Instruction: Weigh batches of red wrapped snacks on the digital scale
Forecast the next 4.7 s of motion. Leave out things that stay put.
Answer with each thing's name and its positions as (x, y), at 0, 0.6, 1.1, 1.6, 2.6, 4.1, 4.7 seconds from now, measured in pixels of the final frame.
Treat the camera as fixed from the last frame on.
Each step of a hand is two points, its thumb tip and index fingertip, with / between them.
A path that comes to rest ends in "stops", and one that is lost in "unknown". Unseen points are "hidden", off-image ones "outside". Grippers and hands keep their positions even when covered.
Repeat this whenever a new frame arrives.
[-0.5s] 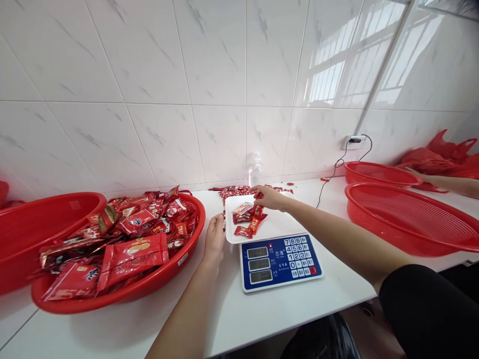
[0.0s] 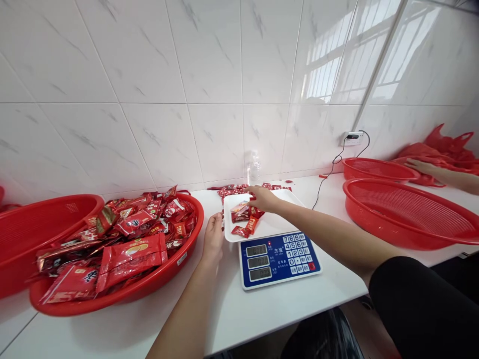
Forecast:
bunch of red wrapped snacks: (247, 218) (248, 218) (249, 219) (253, 217) (261, 215) stops
left hand: (221, 214)/(224, 214) (222, 214)/(224, 215) (222, 214)/(225, 214) (222, 214)/(225, 214) (268, 207)/(270, 206) (266, 199)/(263, 202) (263, 202)/(264, 203)
right hand: (248, 203)/(244, 192) (257, 206)/(254, 201) (249, 238)/(240, 223) (268, 220)/(260, 206) (336, 211)/(328, 205) (334, 212)/(325, 208) (333, 212)/(324, 208)

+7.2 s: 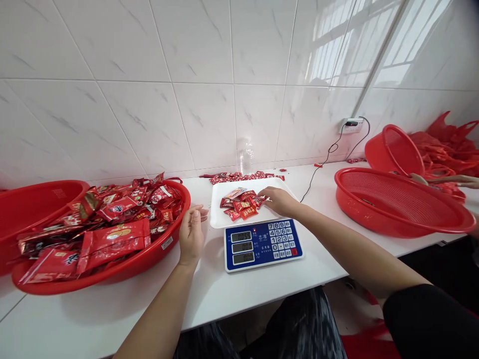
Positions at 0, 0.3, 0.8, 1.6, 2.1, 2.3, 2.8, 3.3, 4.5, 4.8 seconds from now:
bunch of red wrapped snacks: (241, 204) (239, 203) (232, 204) (234, 201) (235, 192) (236, 188) (241, 182) (254, 176) (287, 169) (303, 164)
right hand: (264, 201)/(255, 198) (251, 198)/(245, 192) (225, 217)/(222, 198) (230, 205)/(230, 200) (233, 192)/(236, 192) (234, 186)/(237, 188) (241, 178)/(243, 182) (255, 170)/(255, 175) (289, 161)/(288, 166) (305, 156)/(304, 161)

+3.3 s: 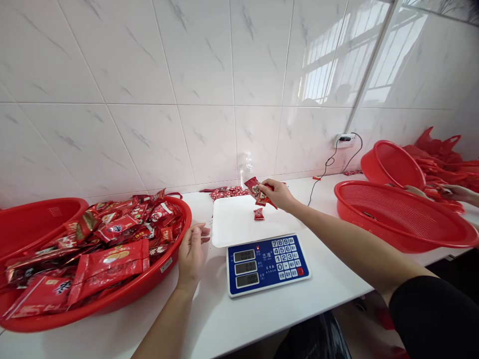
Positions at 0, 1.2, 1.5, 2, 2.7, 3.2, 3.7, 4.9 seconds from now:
bunch of red wrapped snacks: (257, 191) (290, 184) (305, 180) (354, 168) (365, 183) (363, 200) (363, 204) hidden
right hand: (259, 186)/(259, 190) (292, 177)/(291, 181) (307, 171)/(306, 176) (359, 161)/(357, 165) (370, 179)/(371, 183) (362, 196)/(368, 202) (358, 202)/(366, 206) unknown

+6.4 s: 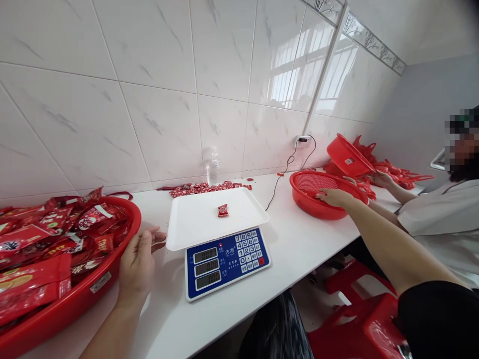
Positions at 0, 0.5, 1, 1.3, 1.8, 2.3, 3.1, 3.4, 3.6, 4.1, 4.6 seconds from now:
small red wrapped candy: (222, 210) (222, 210) (212, 221) hidden hidden hidden hidden hidden hidden hidden hidden
red snack packet with round white logo: hidden hidden hidden hidden hidden hidden hidden hidden (67, 215) (137, 191) (231, 231)
left hand: (149, 233)/(158, 230) (146, 236)/(157, 232) (145, 238)/(157, 234) (147, 238)/(158, 234) (147, 237)/(157, 233) (145, 246)/(150, 237) (101, 243)/(94, 225) (71, 236)/(86, 227) (66, 224)/(77, 219) (147, 198)/(153, 192) (140, 220)/(141, 202)
right hand: (317, 193)/(321, 191) (269, 193)/(266, 181) (212, 221)/(207, 223) (227, 210)/(222, 209) (290, 192)/(283, 189) (287, 213)/(287, 200) (233, 247)/(228, 235) (260, 229)/(259, 221) (265, 228)/(264, 222) stops

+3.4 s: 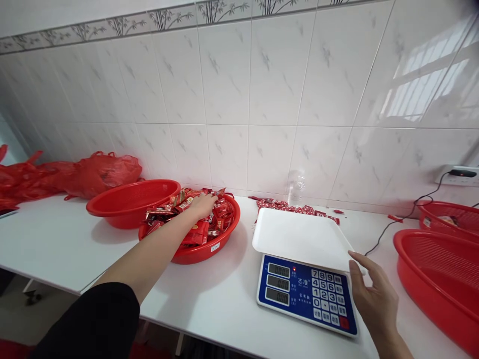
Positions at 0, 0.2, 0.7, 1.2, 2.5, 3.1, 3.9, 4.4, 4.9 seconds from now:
red snack packet with round white logo: hidden (220, 193) (256, 189) (321, 245) stops
plain red snack packet: hidden hidden hidden hidden (271, 220) (278, 229) stops
red snack packet with white lettering: hidden hidden hidden hidden (268, 205) (298, 243) stops
small red snack packet: hidden hidden hidden hidden hidden hidden (227, 210) (229, 194) (272, 209)
left hand: (213, 204)/(218, 202) (214, 197)/(217, 196) (251, 194)/(255, 191) (243, 208)/(245, 196) (268, 213)/(270, 208) (224, 229)/(231, 216) (227, 218)/(225, 213) (230, 200)/(226, 193) (279, 203)/(272, 195)
right hand: (351, 265)/(350, 255) (359, 267)/(357, 259) (362, 272)/(360, 265) stops

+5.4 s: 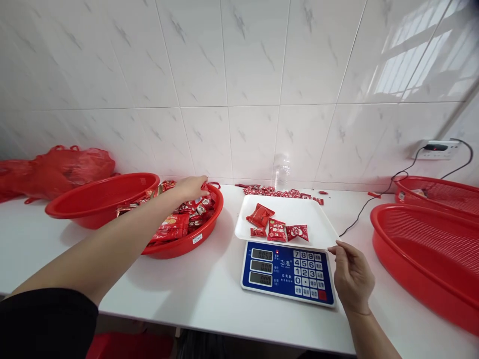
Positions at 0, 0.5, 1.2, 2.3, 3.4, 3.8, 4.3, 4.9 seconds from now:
pale and red snack packet: hidden hidden (262, 194) (287, 212) (282, 213) stops
tiny orange-red wrapped candy: hidden hidden hidden hidden (281, 203) (215, 217) (225, 238) (229, 207)
left hand: (211, 194)/(208, 183) (215, 209)/(210, 208) (265, 200)/(259, 201) (295, 216)/(289, 210) (284, 207)/(290, 203) (219, 221)/(220, 215) (223, 243)/(226, 238) (228, 214)/(230, 208)
right hand: (338, 250)/(337, 243) (336, 249)/(335, 244) (337, 248)/(334, 242) (316, 248)/(315, 237) (329, 249)/(324, 244) (332, 246)/(326, 241) (333, 247)/(327, 242) (280, 229)/(282, 208)

